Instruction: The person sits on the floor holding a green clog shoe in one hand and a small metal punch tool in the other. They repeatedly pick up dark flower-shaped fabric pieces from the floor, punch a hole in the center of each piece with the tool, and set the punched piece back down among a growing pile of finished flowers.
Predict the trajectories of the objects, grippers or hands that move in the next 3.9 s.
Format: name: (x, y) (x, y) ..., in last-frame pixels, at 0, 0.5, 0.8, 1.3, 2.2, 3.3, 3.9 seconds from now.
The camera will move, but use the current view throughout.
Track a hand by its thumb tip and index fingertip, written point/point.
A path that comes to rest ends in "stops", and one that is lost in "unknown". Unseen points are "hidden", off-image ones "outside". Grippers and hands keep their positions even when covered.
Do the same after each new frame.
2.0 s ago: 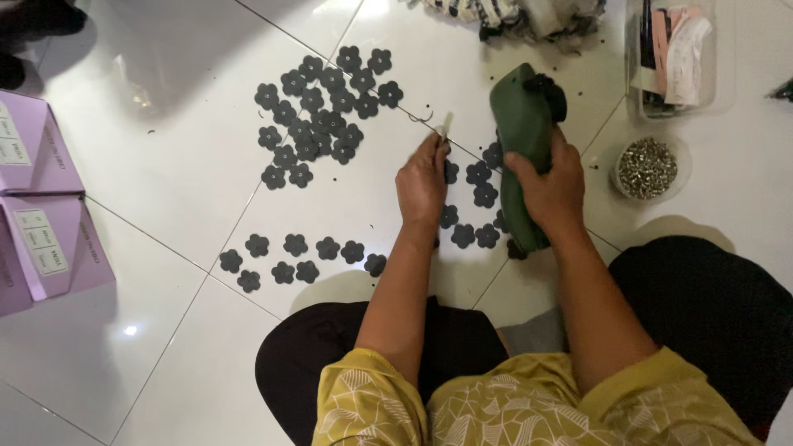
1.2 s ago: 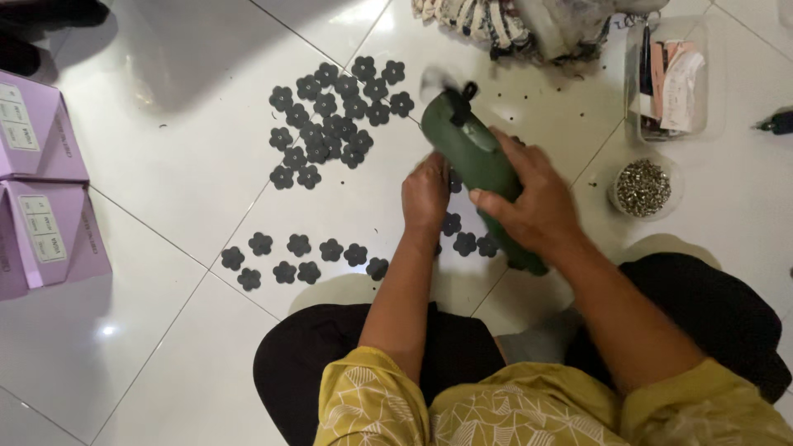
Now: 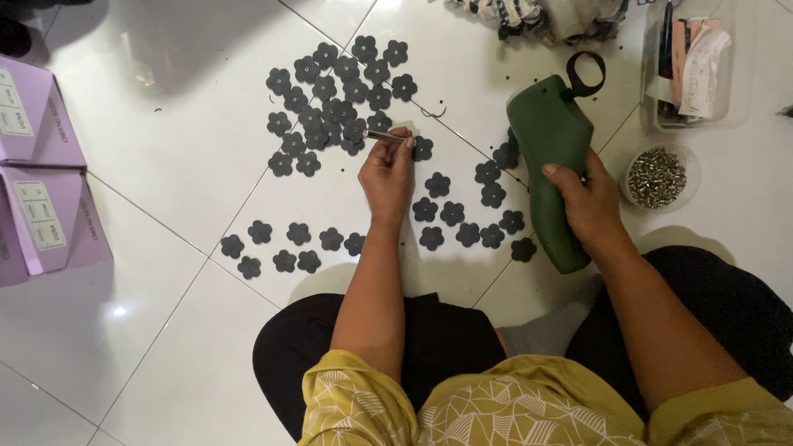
green shoe-shaped last: (554, 167) (553, 166) (553, 166) (527, 166) (521, 167) (535, 164) (534, 164)
metal punch tool: (387, 136) (396, 139) (402, 139) (416, 139) (390, 122) (390, 143) (394, 142)
dark fabric flower: (421, 149) (422, 151) (422, 151) (422, 151) (391, 136) (375, 134) (375, 134)
dark fabric flower: (437, 185) (437, 185) (437, 185) (437, 185) (437, 185) (415, 155) (393, 123)
left hand: (407, 139)/(404, 130) (417, 147)/(413, 136) (418, 149)/(414, 137) (423, 151)/(418, 137) (398, 132)/(392, 121) (408, 154)/(405, 144) (411, 151)/(407, 140)
right hand: (552, 168)/(561, 146) (551, 168)/(563, 143) (552, 170)/(564, 145) (526, 217)/(549, 167) (515, 182)/(532, 149) (529, 165)/(547, 135) (529, 166)/(548, 135)

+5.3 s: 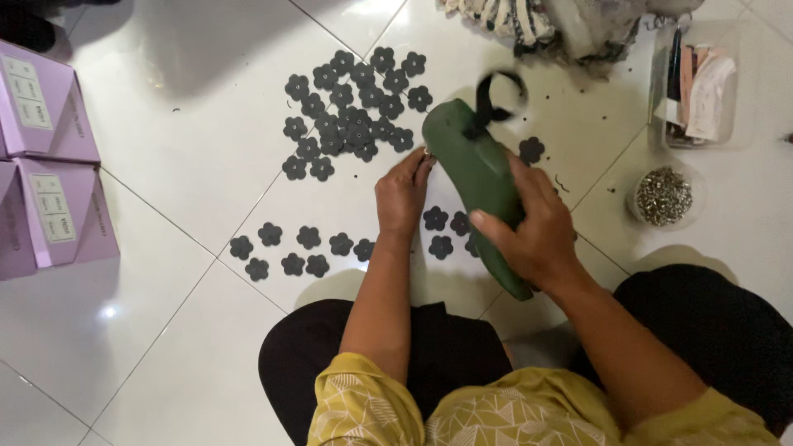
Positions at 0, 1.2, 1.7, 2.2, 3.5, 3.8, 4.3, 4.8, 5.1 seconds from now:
green shoe-shaped last: (480, 188) (547, 170) (533, 175) (528, 176) (514, 178) (537, 162) (467, 181) (539, 165) (534, 168)
metal punch tool: (426, 152) (400, 130) (387, 135) (392, 133) (405, 136) (411, 136) (411, 141) (355, 133) (369, 134)
dark fabric flower: (435, 219) (418, 153) (412, 151) stops
left hand: (431, 160)/(424, 147) (422, 155)/(421, 146) (406, 145)/(402, 135) (408, 147)/(401, 133) (412, 149)/(407, 135) (416, 149)/(409, 135) (414, 147)/(409, 134) (383, 136)/(380, 124) (394, 139)/(383, 123)
right hand: (477, 217)/(507, 151) (540, 179)/(557, 149) (520, 183)/(556, 148) (516, 184)/(554, 147) (505, 194)/(538, 151) (505, 238)/(533, 170) (462, 206)/(490, 145) (536, 173)/(551, 146) (524, 172)/(550, 141)

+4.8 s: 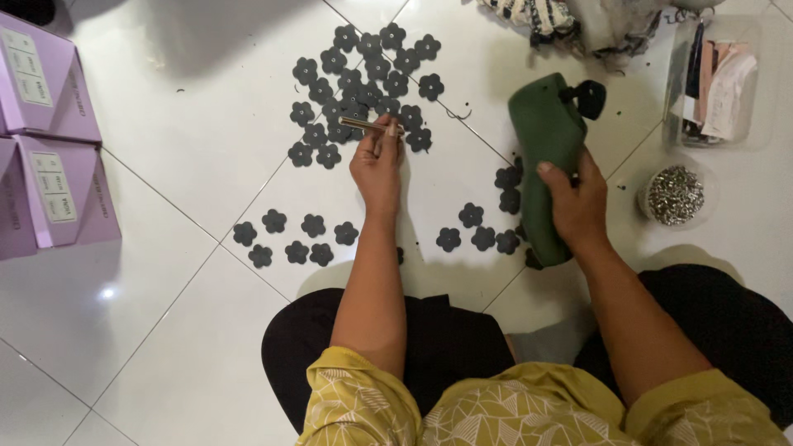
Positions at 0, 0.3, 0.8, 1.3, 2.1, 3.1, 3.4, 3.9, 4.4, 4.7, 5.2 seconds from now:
green shoe-shaped last: (549, 161) (543, 164) (539, 166) (534, 165) (530, 165) (527, 163) (523, 160) (467, 180) (541, 166) (548, 158) (551, 156)
metal punch tool: (367, 125) (380, 127) (396, 125) (373, 136) (404, 141) (421, 157) (424, 154) (396, 145) (369, 137) (375, 140) (348, 172)
dark fabric flower: (419, 140) (419, 140) (420, 141) (423, 162) (425, 166) (426, 160) (426, 160) (414, 155) (403, 150) (426, 156) (426, 156)
left hand: (394, 128)/(392, 117) (405, 132)/(394, 116) (413, 136)/(410, 124) (401, 141)/(397, 142) (421, 158)/(417, 148) (424, 162)/(423, 149) (424, 162)/(423, 147) (422, 163)/(417, 159) (391, 143)/(391, 131) (385, 139)/(392, 128) (351, 172)/(370, 168)
right hand: (545, 168)/(562, 142) (533, 167)/(560, 136) (527, 171)/(565, 131) (521, 171)/(563, 131) (516, 176)/(563, 131) (511, 177)/(559, 129) (510, 190)/(538, 148) (466, 226)/(494, 148) (532, 171)/(563, 135) (536, 174)/(578, 141) (449, 186)/(445, 160)

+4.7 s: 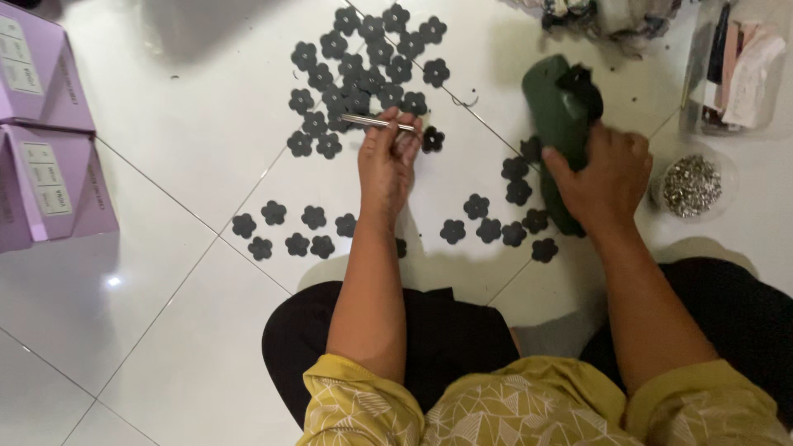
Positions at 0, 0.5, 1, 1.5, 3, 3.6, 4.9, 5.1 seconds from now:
metal punch tool: (377, 123) (348, 158) (370, 130) (376, 130) (343, 117) (351, 126) (401, 134) (402, 134)
dark fabric flower: (431, 139) (431, 139) (428, 147) (419, 154) (387, 134) stops
dark fabric flower: (476, 207) (476, 207) hidden hidden (488, 204) (446, 154) (431, 152) (431, 152)
left hand: (388, 122)/(395, 110) (351, 158)/(372, 153) (406, 148)/(391, 144) (421, 157)/(396, 152) (358, 124)/(369, 137) (373, 127)/(373, 113) (423, 149)/(421, 131) (423, 149)/(422, 131)
right hand: (547, 159)/(592, 124) (455, 172)/(451, 144) (443, 146)/(440, 149) (440, 152)/(434, 159) (483, 220)/(489, 184) (445, 171)/(452, 138) (551, 139)/(602, 110) (550, 139)/(601, 112)

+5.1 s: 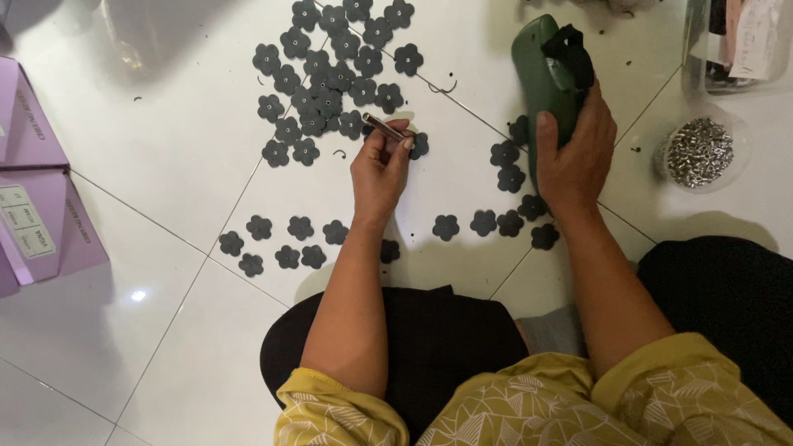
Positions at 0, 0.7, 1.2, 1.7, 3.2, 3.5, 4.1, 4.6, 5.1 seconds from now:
green shoe-shaped last: (549, 109) (549, 105) (452, 147) (542, 143) (595, 151) (597, 152) (596, 153) (585, 157) (584, 156)
metal punch tool: (385, 128) (414, 128) (402, 120) (391, 112) (379, 120) (382, 122) (384, 124) (402, 125) (404, 129)
dark fabric flower: (504, 154) (504, 154) (504, 154) (504, 154) (406, 135) stops
left hand: (409, 141)/(406, 123) (420, 142)/(420, 127) (426, 140)/(421, 132) (395, 125)/(392, 112) (400, 127)/(395, 115) (402, 130)/(397, 117) (405, 132)/(400, 119) (412, 134)/(407, 124) (412, 137)/(410, 120)
right hand: (541, 117)/(593, 80) (519, 147)/(576, 82) (467, 205)/(482, 121) (526, 200)/(573, 117) (570, 189)/(615, 140) (571, 187)/(615, 140) (570, 186)/(618, 137) (561, 190)/(607, 137) (561, 190)/(608, 139)

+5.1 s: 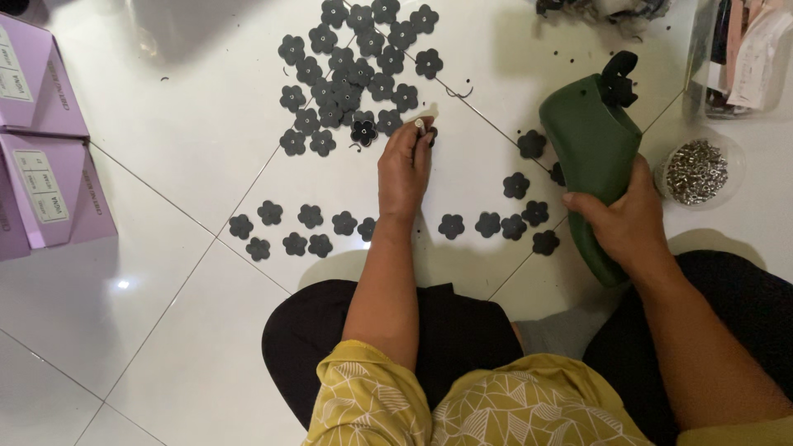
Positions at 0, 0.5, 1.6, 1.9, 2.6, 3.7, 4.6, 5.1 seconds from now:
green shoe-shaped last: (593, 167) (593, 167) (587, 165) (553, 166) (485, 142) (626, 186) (619, 186) (605, 191)
metal punch tool: (420, 128) (394, 118) (410, 121) (424, 121) (426, 120) (417, 118) (430, 125) (451, 129)
dark fabric flower: (515, 185) (515, 185) (515, 185) (515, 185) hidden (449, 136) stops
left hand: (427, 137)/(426, 120) (413, 130)/(414, 121) (424, 132)/(416, 115) (428, 133)/(423, 118) (429, 129)/(422, 115) (435, 129)/(433, 116) (447, 135)/(444, 119) (454, 138)/(449, 124)
right hand: (569, 198)/(618, 152) (569, 197)/(615, 152) (563, 198)/(613, 147) (526, 228)/(574, 154) (480, 190)/(511, 110) (603, 209)/(639, 174) (595, 211)/(643, 171) (579, 223)/(634, 167)

